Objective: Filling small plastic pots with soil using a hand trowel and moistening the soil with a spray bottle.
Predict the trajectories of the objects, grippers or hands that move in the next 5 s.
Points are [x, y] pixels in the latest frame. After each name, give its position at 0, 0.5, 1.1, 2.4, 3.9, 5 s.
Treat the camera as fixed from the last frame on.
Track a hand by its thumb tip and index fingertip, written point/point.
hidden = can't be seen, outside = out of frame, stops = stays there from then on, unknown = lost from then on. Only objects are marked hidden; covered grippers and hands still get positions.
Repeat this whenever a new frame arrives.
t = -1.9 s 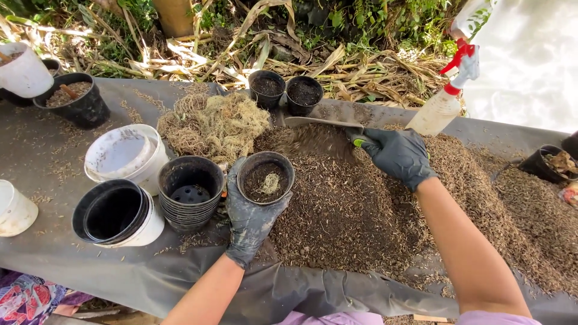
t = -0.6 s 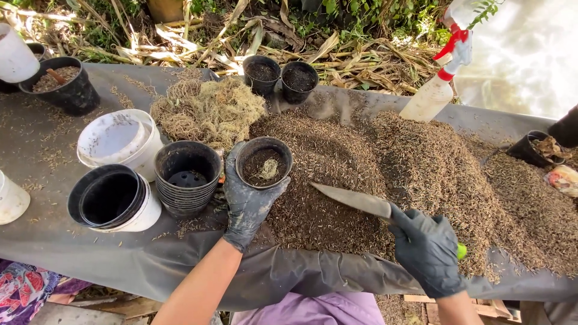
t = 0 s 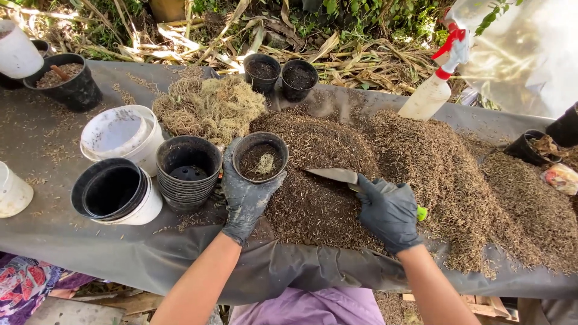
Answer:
metal hand trowel with green and grey handle: [356, 180] [390, 208] [390, 209] [346, 172] [410, 148] [328, 110]
left hand: [270, 164]/[243, 137] [282, 174]/[244, 138] [284, 174]/[243, 139] [284, 174]/[239, 139] [245, 149]/[249, 138] [242, 156]/[230, 142]
right hand: [358, 194]/[356, 178] [404, 214]/[391, 202] [397, 219]/[400, 207] [363, 180]/[352, 157] [422, 173]/[411, 149] [340, 119]/[334, 110]

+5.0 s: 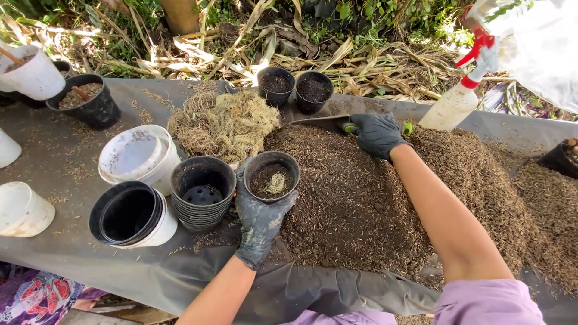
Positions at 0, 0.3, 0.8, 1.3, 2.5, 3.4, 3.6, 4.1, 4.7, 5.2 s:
small black plastic pot with soil: [271, 177] [271, 177] [273, 172] [275, 174] [276, 177] [278, 175] [283, 178] [286, 179] stops
metal hand trowel with green and grey handle: [345, 123] [351, 123] [386, 169] [436, 172] [418, 165] [388, 148] [392, 161] [382, 171] [451, 206] [398, 201]
left hand: [257, 175]/[244, 160] [242, 171]/[249, 164] [254, 166]/[260, 159] [296, 186]/[258, 157] [246, 170]/[263, 160] [306, 191]/[267, 155] [304, 190]/[264, 154] [309, 196]/[267, 158] [309, 198]/[270, 158] [296, 192]/[273, 160]
right hand: [358, 132]/[351, 122] [357, 131]/[356, 127] [399, 192]/[393, 172] [432, 187]/[445, 187] [418, 183]/[424, 180] [386, 170]/[395, 157] [389, 177]/[404, 165] [397, 181]/[392, 171] [474, 200]/[476, 212] [407, 201]/[411, 203]

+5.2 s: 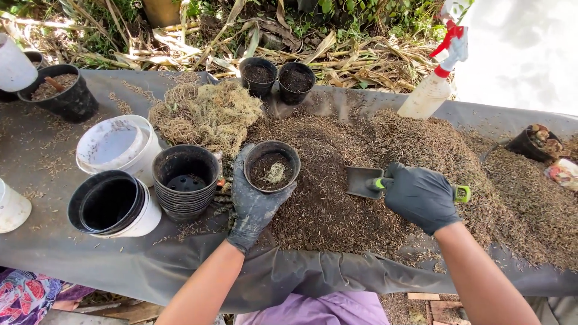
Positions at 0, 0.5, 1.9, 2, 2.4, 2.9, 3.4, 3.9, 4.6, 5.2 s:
small black plastic pot with soil: [272, 167] [270, 159] [271, 163] [270, 162] [270, 163] [272, 163] [272, 164] [271, 162] [268, 163] [260, 157]
metal hand trowel with green and grey handle: [376, 183] [374, 186] [342, 132] [344, 132] [348, 134] [338, 138] [342, 142] [359, 143] [339, 147] [379, 156]
left hand: [278, 179]/[255, 149] [283, 180]/[257, 143] [292, 175]/[263, 138] [293, 173]/[263, 138] [293, 174]/[263, 138] [294, 174]/[263, 138] [292, 176]/[261, 140] [293, 178]/[259, 139] [289, 172]/[258, 138] [282, 171]/[239, 137]
right hand: [383, 183]/[388, 185] [380, 196]/[389, 182] [354, 135]/[349, 113] [360, 136]/[351, 109] [365, 129]/[352, 112] [374, 136]/[355, 120] [374, 140]/[360, 128] [368, 149]/[374, 135] [349, 153]/[361, 151] [385, 163]/[390, 151]

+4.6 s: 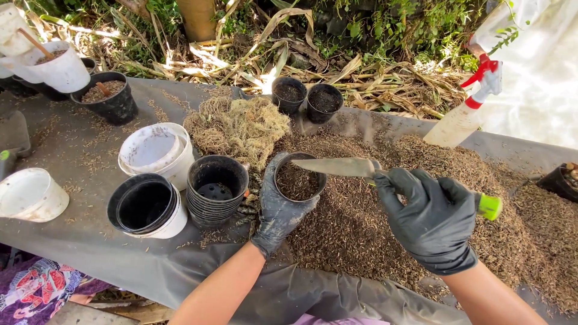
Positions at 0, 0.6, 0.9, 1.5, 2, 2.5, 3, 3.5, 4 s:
small black plastic pot with soil: [299, 179] [289, 171] [285, 179] stops
metal hand trowel with green and grey handle: [373, 170] [409, 182] [413, 195] [400, 188] [398, 164] [408, 167] [399, 191] [408, 196] [383, 181]
left hand: [319, 189]/[291, 153] [309, 187]/[272, 151] [306, 196]/[273, 158] [306, 197]/[272, 159] [305, 197]/[273, 159] [305, 197]/[272, 159] [302, 196]/[273, 159] [305, 198]/[272, 160] [308, 196]/[275, 158]
right hand: [382, 176]/[396, 176] [415, 189]/[421, 178] [433, 186]/[426, 189] [415, 196]/[408, 189] [416, 164]/[411, 163] [426, 168]/[420, 172] [409, 186]/[410, 196] [415, 199]/[416, 200] [399, 179]/[389, 176]

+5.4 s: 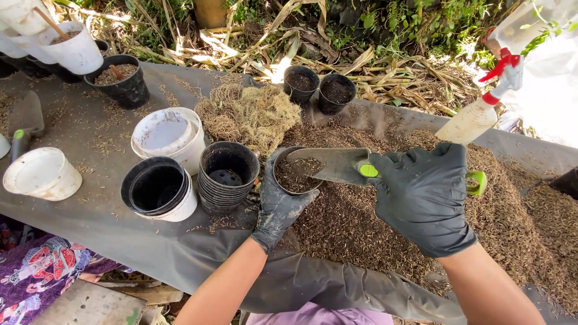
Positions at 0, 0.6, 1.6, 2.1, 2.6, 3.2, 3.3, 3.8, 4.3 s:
metal hand trowel with green and grey handle: [364, 168] [378, 158] [377, 166] [363, 168] [400, 164] [441, 178] [440, 175] [422, 206] [437, 203]
right hand: [394, 179]/[371, 161] [399, 162]/[391, 159] [398, 175]/[393, 183] [395, 182]/[371, 170] [420, 171]/[409, 160] [460, 193]/[454, 178] [454, 181]/[456, 179] [430, 199]/[431, 215] [458, 213]/[445, 203]

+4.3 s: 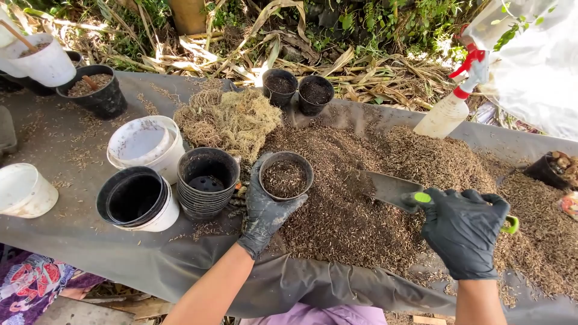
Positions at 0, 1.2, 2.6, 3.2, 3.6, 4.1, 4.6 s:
metal hand trowel with green and grey handle: [416, 196] [353, 163] [403, 161] [353, 164] [360, 169] [364, 181] [363, 183]
right hand: [436, 204]/[423, 196] [382, 176]/[370, 155] [426, 170]/[418, 166] [358, 163]/[377, 178] [369, 167]/[387, 174] [368, 192]/[374, 186] [460, 83]/[504, 95]

